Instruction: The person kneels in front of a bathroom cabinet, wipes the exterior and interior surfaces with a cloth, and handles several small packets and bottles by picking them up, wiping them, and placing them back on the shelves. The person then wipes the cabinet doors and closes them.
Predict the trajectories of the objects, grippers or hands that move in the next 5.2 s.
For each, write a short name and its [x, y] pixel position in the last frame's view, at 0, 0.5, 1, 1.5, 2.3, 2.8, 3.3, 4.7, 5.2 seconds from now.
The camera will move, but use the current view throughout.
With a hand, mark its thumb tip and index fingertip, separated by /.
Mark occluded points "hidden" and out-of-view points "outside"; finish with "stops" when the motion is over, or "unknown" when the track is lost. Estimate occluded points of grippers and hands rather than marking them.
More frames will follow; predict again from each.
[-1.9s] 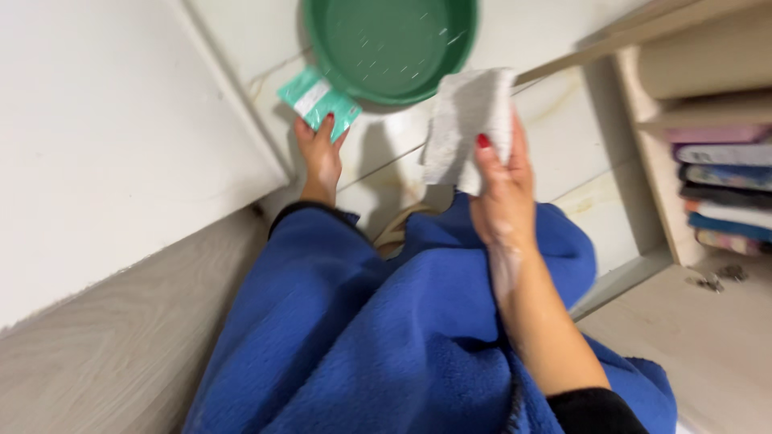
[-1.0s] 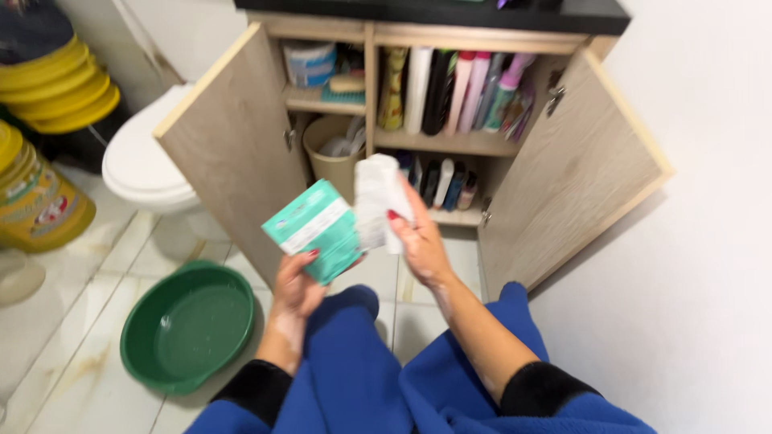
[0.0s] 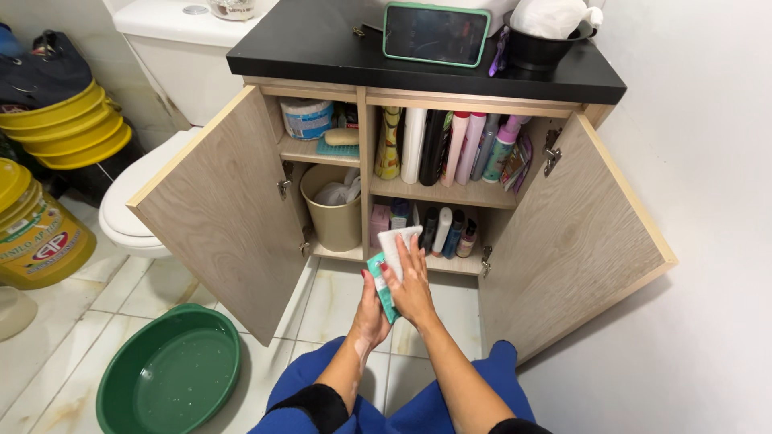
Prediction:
teal sachet packet: [384, 285] [378, 280] [382, 277] [382, 286] [366, 258] [375, 266] [365, 274] [333, 269] [388, 294]
white cleaning cloth: [399, 246] [401, 259] [407, 259] [405, 265] [369, 288] [402, 299] [447, 261] [394, 305] [424, 274]
left hand: [362, 271]/[393, 260] [345, 279]/[397, 269] [340, 273]/[396, 264] [338, 281]/[395, 270] [314, 277]/[370, 257] [354, 276]/[344, 253] [350, 274]/[370, 260] [308, 271]/[333, 250] [372, 278]/[385, 267]
right hand: [380, 269]/[395, 236] [388, 278]/[394, 249] [402, 285]/[404, 254] [398, 286]/[405, 254] [364, 329]/[348, 293] [397, 290]/[401, 270] [440, 271]/[446, 253] [413, 322]/[391, 295] [414, 281]/[408, 273]

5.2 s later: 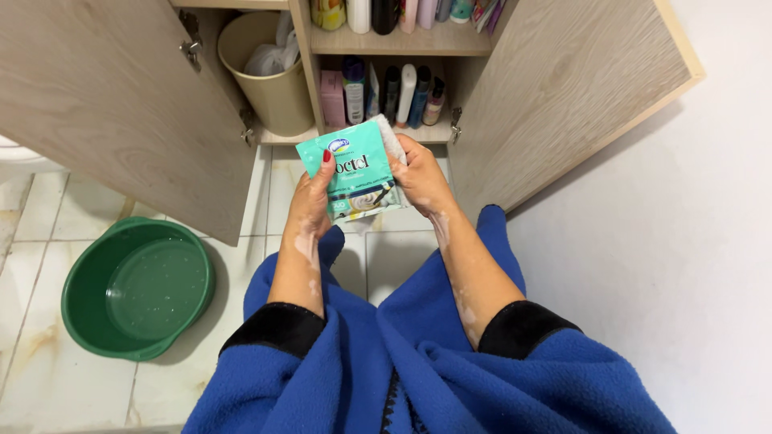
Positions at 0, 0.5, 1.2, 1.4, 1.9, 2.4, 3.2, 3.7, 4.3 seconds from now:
teal sachet packet: [351, 171] [347, 163] [431, 133] [487, 81] outside outside outside outside outside
white cleaning cloth: [390, 142] [383, 136] [379, 146] [383, 146] [394, 164] stops
left hand: [328, 153]/[344, 140] [334, 152]/[345, 149] [368, 143]/[366, 132] [373, 144]/[368, 133] [388, 162]/[383, 152] stops
right hand: [379, 152]/[372, 145] [387, 154]/[390, 142] [446, 147]/[450, 141] [496, 110]/[502, 102] [500, 29]/[502, 31] outside [483, 35]/[484, 36] [471, 23]/[499, 6] outside

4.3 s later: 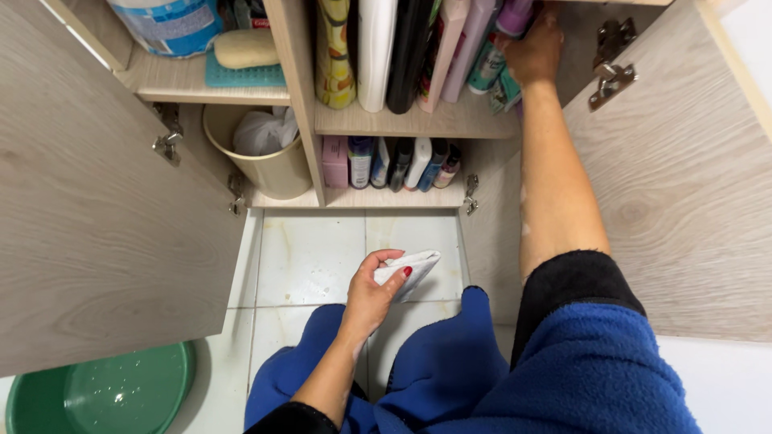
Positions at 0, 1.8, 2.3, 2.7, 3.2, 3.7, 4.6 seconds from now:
teal sachet packet: [507, 88] [522, 76] stops
white cleaning cloth: [408, 271] [404, 273] [406, 273] [409, 274] [409, 276] [410, 274] [409, 287]
teal and blue spray can with pink cap: [493, 54] [491, 53] [495, 59] [499, 64] [504, 71] [499, 70] hidden
left hand: [407, 271]/[401, 256] [404, 273]/[399, 257] [407, 272]/[402, 258] [408, 274]/[405, 259] [409, 276]/[406, 261] [408, 275]/[403, 258] [361, 284]/[358, 257]
right hand: [497, 34]/outside outside unknown

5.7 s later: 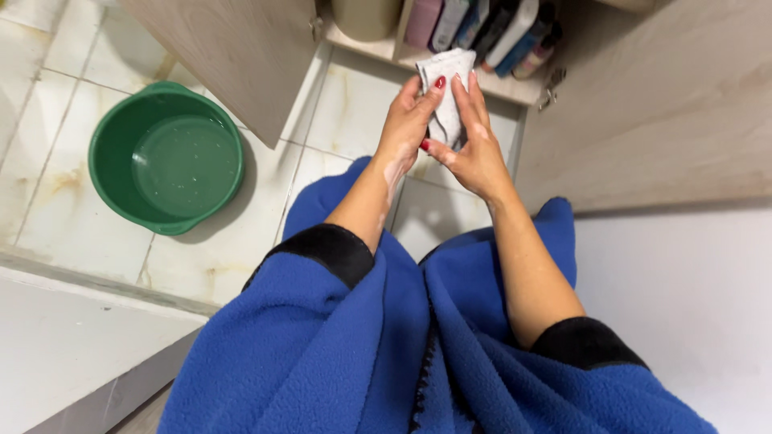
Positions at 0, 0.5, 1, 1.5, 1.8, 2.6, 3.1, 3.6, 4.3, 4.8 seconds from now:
white cleaning cloth: [446, 92] [443, 88] outside outside outside [390, 48] [341, 23] [441, 64] [521, 97] [548, 67]
left hand: [436, 84]/[439, 75] [428, 78]/[443, 76] [398, 40]/[410, 34] [388, 29]/[409, 30] [395, 30]/[419, 37] [344, 31]/[368, 30] [351, 34]/[373, 38] [380, 42]/[403, 49] [421, 57]/[436, 64] [432, 64]/[443, 71]
right hand: [426, 146]/[459, 79] [435, 117]/[449, 68] outside outside outside [381, 60]/[368, 46] [336, 43]/[320, 23] [441, 84]/[437, 74] [498, 114]/[504, 112] [518, 69]/[532, 55]

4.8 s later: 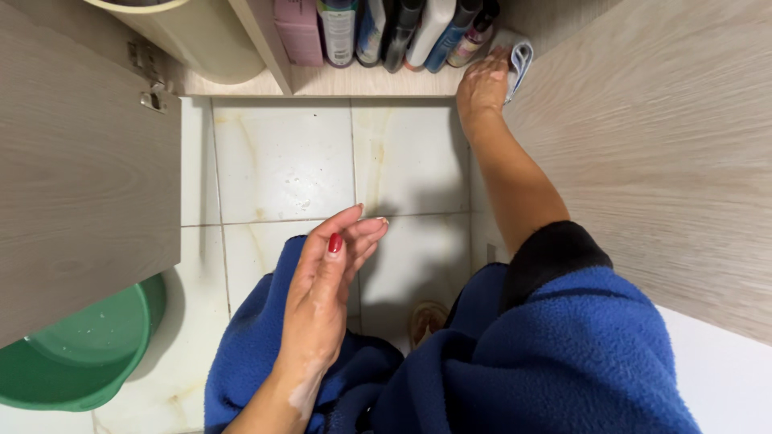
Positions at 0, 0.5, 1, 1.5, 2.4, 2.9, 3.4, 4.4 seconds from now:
white cleaning cloth: [511, 63] [535, 76] outside outside outside hidden outside [484, 133]
left hand: [334, 238]/[359, 211] [332, 231]/[356, 202] [354, 214]/[367, 189] [351, 209]/[365, 187] [356, 216]/[371, 193] [383, 226]/[402, 203] [406, 245]/[427, 222] [368, 257]/[395, 237]
right hand: [473, 74]/[487, 49] [492, 94]/[493, 93] outside outside outside outside [687, 76]/[742, 3] [471, 165]/[470, 139]

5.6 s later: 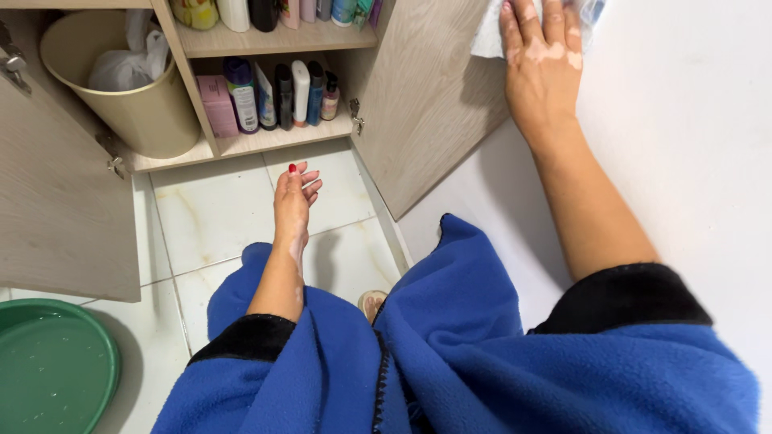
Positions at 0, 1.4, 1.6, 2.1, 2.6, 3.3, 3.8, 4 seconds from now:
white cleaning cloth: [531, 24] outside outside outside outside outside [370, 14] [295, 19]
light wood cabinet door: [437, 90] [332, 27] [317, 29] [347, 24] [319, 22] [311, 2] outside outside
light wood cabinet door: [63, 187] [63, 187] [63, 187] [63, 187] [63, 187] [63, 187] [63, 187] outside
left hand: [293, 170]/[306, 165] [268, 18]/outside outside [300, 45]/[282, 33] outside outside outside outside
right hand: [519, 36]/[512, 6] outside outside outside outside outside [405, 5]/outside [341, 18]/outside

